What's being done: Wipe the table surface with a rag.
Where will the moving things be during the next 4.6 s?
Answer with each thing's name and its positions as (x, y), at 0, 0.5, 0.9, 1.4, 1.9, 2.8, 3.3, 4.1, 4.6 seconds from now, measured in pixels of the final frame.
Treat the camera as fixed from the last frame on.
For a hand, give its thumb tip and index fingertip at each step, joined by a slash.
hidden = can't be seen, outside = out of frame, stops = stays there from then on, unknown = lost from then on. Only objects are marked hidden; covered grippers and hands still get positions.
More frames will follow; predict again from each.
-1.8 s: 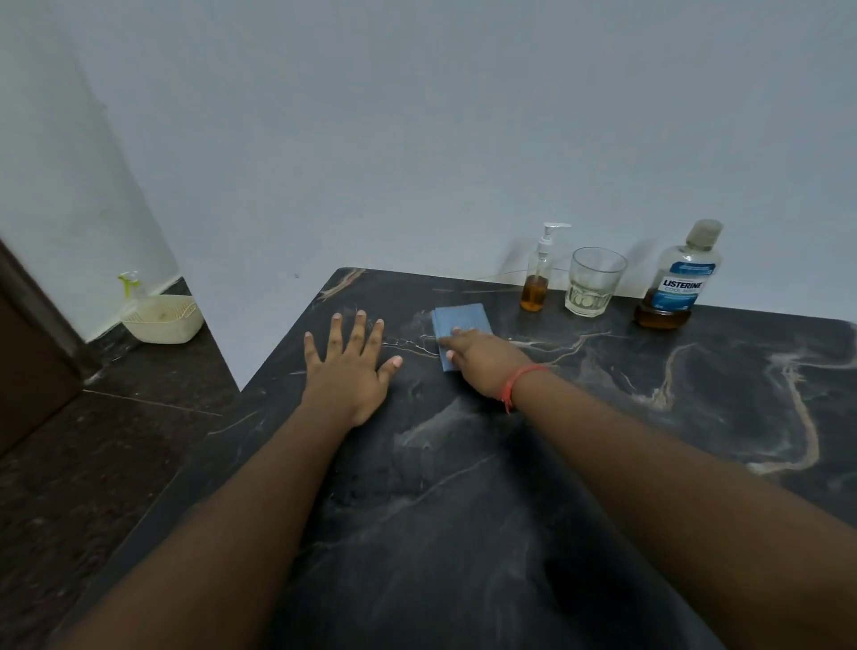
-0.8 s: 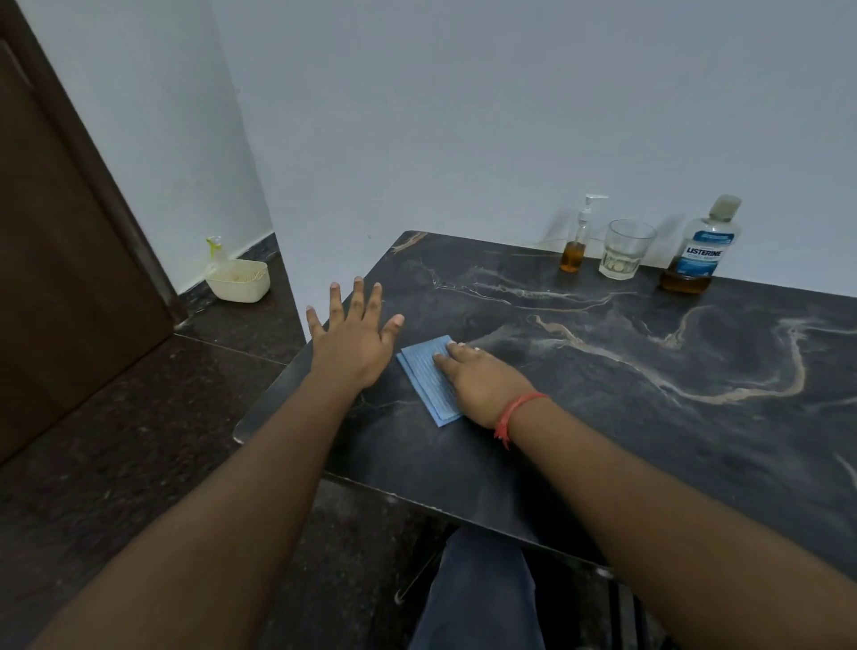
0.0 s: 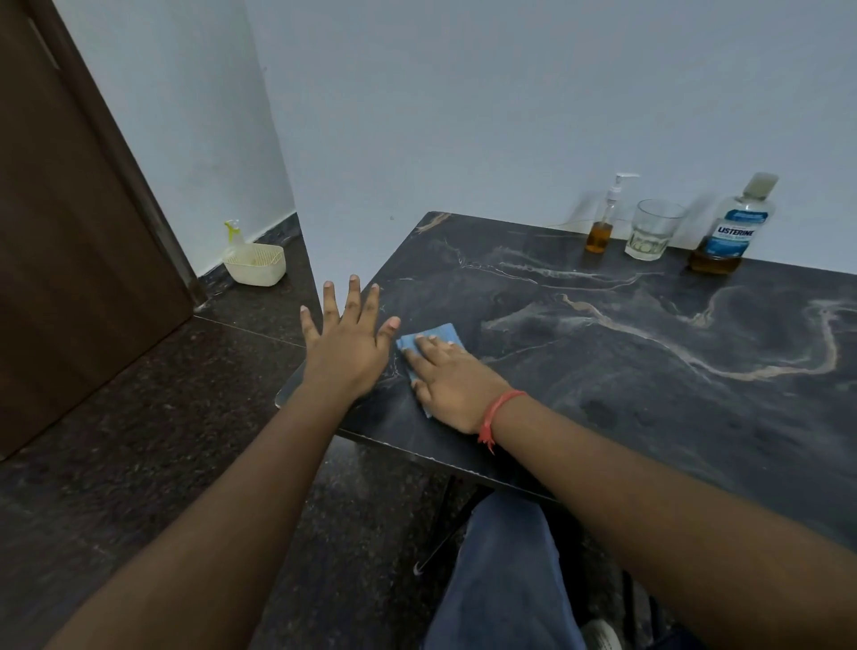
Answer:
folded blue rag: (433, 354) (493, 357) (517, 385) (627, 394) (608, 393) (650, 414) (686, 428) (793, 445) (781, 465)
left hand: (392, 316)/(371, 283) (428, 337)/(406, 299) (482, 347)/(457, 309) (548, 358)/(519, 317) (585, 364)/(556, 322) (609, 371)/(580, 327) (633, 377)/(601, 331) (674, 384)/(646, 336) (709, 399)/(682, 349)
right hand: (415, 377)/(410, 342) (479, 373)/(475, 337) (505, 423)/(499, 380) (614, 411)/(612, 370) (601, 419)/(588, 379) (648, 434)/(632, 391) (671, 462)/(663, 415) (784, 464)/(775, 420) (780, 513)/(763, 460)

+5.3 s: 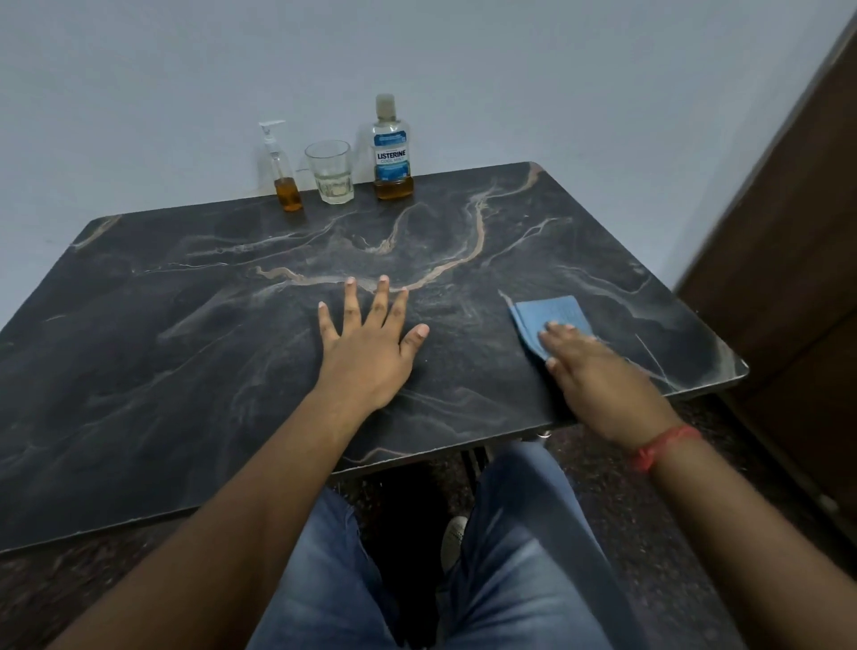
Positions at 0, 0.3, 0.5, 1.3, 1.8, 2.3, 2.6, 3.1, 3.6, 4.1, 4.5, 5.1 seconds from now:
folded blue rag: (552, 327) (555, 325) (546, 330) (508, 340) (476, 287) (377, 291) (387, 290) (446, 308) (560, 310) (589, 313) (523, 266) (391, 286)
left hand: (422, 323)/(402, 284) (438, 320)/(417, 282) (446, 318)/(423, 279) (428, 325)/(408, 286) (366, 316)/(345, 281) (304, 304)/(281, 272) (303, 305)/(281, 273) (338, 295)/(317, 262) (389, 297)/(368, 264) (420, 293)/(398, 258) (401, 295)/(379, 260) (309, 285)/(286, 251)
right hand: (547, 353)/(539, 318) (550, 351)/(545, 317) (547, 358)/(536, 322) (513, 381)/(496, 342) (477, 304)/(458, 273) (378, 320)/(366, 303) (422, 309)/(382, 285) (467, 338)/(430, 304) (580, 346)/(546, 305) (623, 351)/(580, 313) (518, 299)/(514, 282) (391, 328)/(386, 318)

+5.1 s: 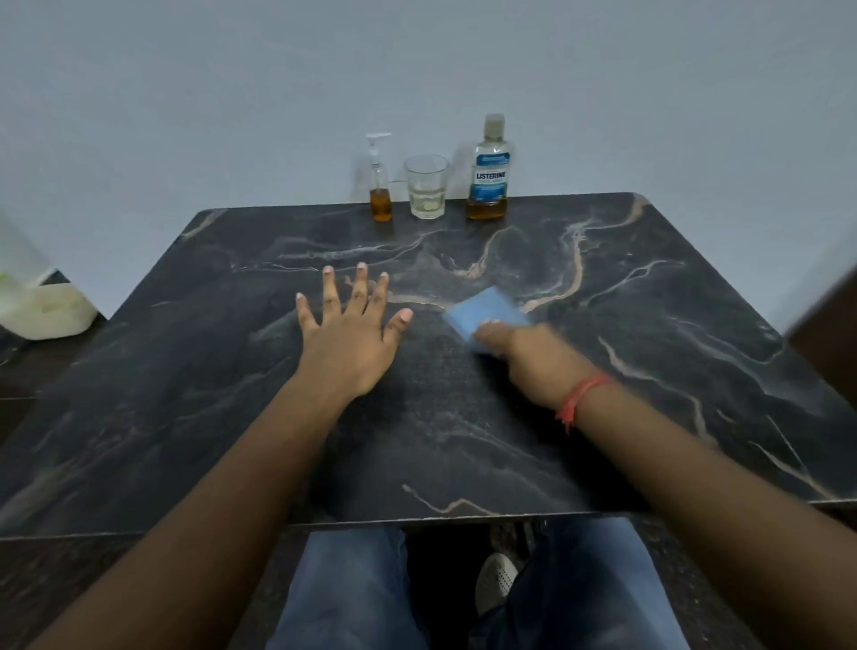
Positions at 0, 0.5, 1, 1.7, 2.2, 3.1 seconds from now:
folded blue rag: (485, 319) (392, 354) (258, 447) (361, 343) (375, 296) (333, 215)
left hand: (406, 310)/(382, 269) (303, 328)/(281, 290) (218, 369)/(198, 329) (259, 360)/(242, 320) (282, 330)/(268, 291) (273, 269)/(263, 241)
right hand: (480, 364)/(474, 351) (422, 385)/(385, 350) (301, 473)/(259, 448) (370, 379)/(340, 344) (391, 324)/(365, 295) (322, 234)/(324, 210)

